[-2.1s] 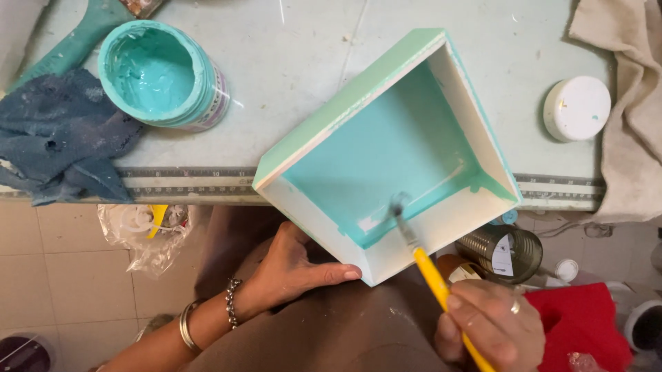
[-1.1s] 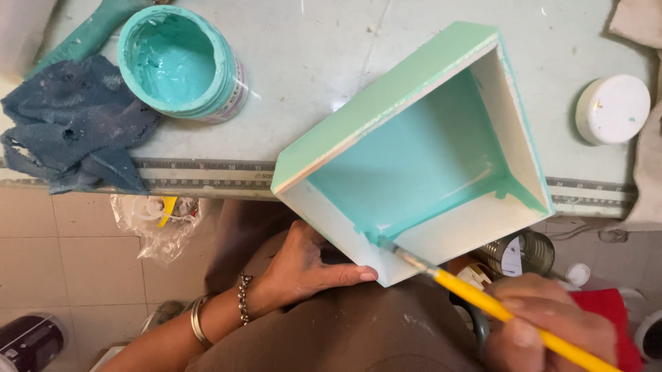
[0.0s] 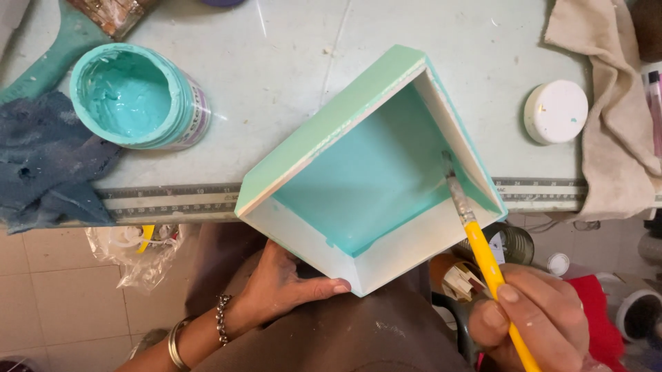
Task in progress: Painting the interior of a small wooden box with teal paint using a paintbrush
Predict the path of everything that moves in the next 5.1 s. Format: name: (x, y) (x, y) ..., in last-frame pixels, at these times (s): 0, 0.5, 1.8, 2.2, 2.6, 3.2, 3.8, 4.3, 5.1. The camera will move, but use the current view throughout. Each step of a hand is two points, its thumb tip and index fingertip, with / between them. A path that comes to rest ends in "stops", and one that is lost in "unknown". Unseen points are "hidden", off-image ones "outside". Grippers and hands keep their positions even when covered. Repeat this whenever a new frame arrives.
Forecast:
yellow-handled paintbrush: (494, 277) (495, 284) (483, 286) (451, 308) (462, 285) (483, 285) (479, 278) (465, 274) (484, 269)
left hand: (344, 284)/(330, 215) (345, 284)/(332, 216) (346, 284)/(337, 225) (345, 285)/(342, 235) (345, 283)/(339, 228) (347, 281)/(342, 238) (346, 282)/(343, 246) (345, 283)/(343, 254) (343, 285)/(342, 260)
right hand: (497, 297)/(515, 296) (500, 302)/(505, 295) (500, 302)/(504, 300) (468, 312)/(459, 299) (464, 300)/(478, 299) (499, 301)/(507, 296) (476, 286)/(492, 287) (472, 289)/(487, 285) (513, 271)/(512, 270)

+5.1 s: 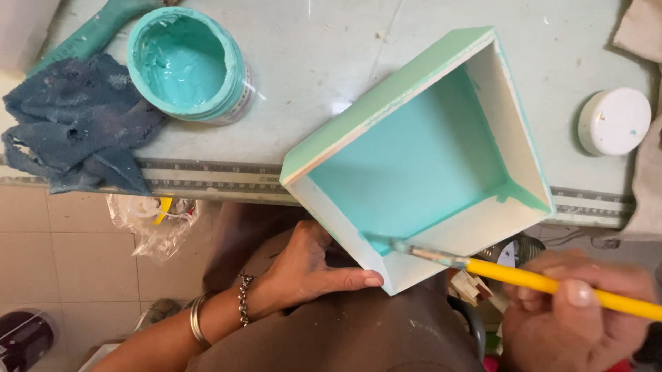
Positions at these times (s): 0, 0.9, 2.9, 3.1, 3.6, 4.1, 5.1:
small teal and white wooden box: (419, 162) (418, 161) (505, 124) (505, 124) (437, 163) (420, 175) (406, 195)
yellow-handled paintbrush: (528, 280) (526, 280) outside outside (549, 276) (643, 200) (493, 265)
left hand: (376, 280)/(374, 254) (376, 278)/(372, 253) (442, 228)/(408, 144) (425, 242)/(407, 178) (324, 164)/(333, 101) (301, 260)/(271, 253) (359, 302)/(369, 227)
right hand: (562, 286)/(559, 284) (555, 276)/(556, 277) (660, 301)/(660, 293) (641, 234)/(654, 203) (543, 317)/(514, 262) (621, 277)/(623, 224) (516, 277)/(488, 258)

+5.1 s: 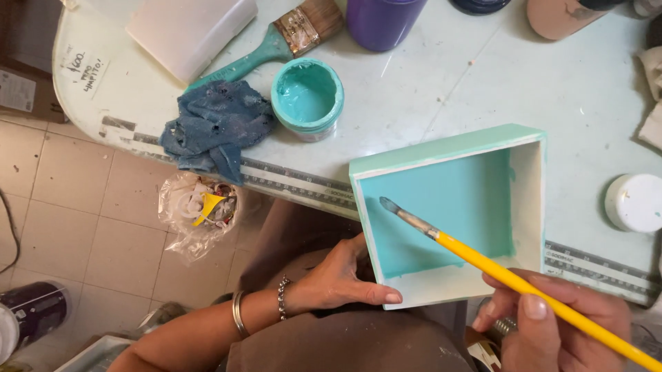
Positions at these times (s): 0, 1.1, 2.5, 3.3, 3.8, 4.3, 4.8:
small teal and white wooden box: (448, 215) (449, 212) (459, 210) (474, 144) (470, 137) stops
yellow-handled paintbrush: (515, 283) (502, 259) (624, 365) (546, 315) (525, 282) (524, 292) (552, 281)
left hand: (396, 297)/(408, 243) (391, 296)/(406, 244) (394, 309)/(403, 249) (389, 254)/(392, 154) (391, 243)/(389, 154) stops
right hand: (534, 292)/(511, 280) (522, 264)/(525, 257) outside (550, 312)/(554, 300) (515, 282)/(516, 271) (551, 312)/(545, 300) (588, 289)/(599, 305)

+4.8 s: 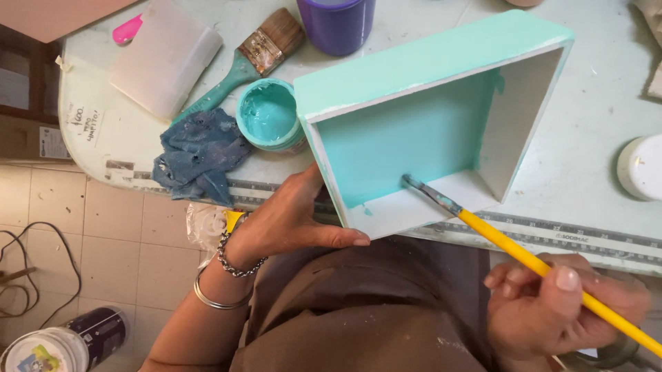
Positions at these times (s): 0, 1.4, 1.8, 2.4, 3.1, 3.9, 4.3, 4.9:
small teal and white wooden box: (430, 126) (429, 172) (409, 166) stops
yellow-handled paintbrush: (536, 265) hidden hidden (357, 248) (374, 246) (375, 254) (391, 236) (419, 227)
open jar of teal paint: (272, 116) (272, 116) (272, 116) (281, 154) (285, 156) (291, 155) stops
left hand: (363, 244)/(354, 156) (369, 240)/(354, 221) (300, 157)/(202, 112) (297, 162)/(233, 122) (299, 162)/(241, 127) (304, 168)/(247, 126) (305, 168)/(246, 125) (310, 172)/(246, 126)

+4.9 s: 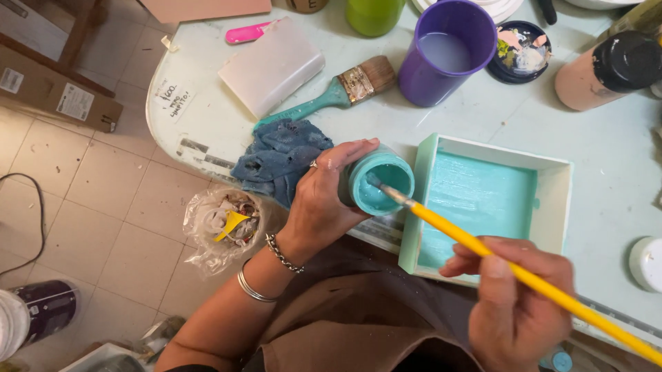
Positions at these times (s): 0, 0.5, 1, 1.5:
yellow-handled paintbrush: (512, 269) (517, 273) (530, 278) (571, 297)
right hand: (492, 260)/(490, 249) (525, 271)/(522, 267) (547, 277)/(553, 272) (651, 318)/(603, 324)

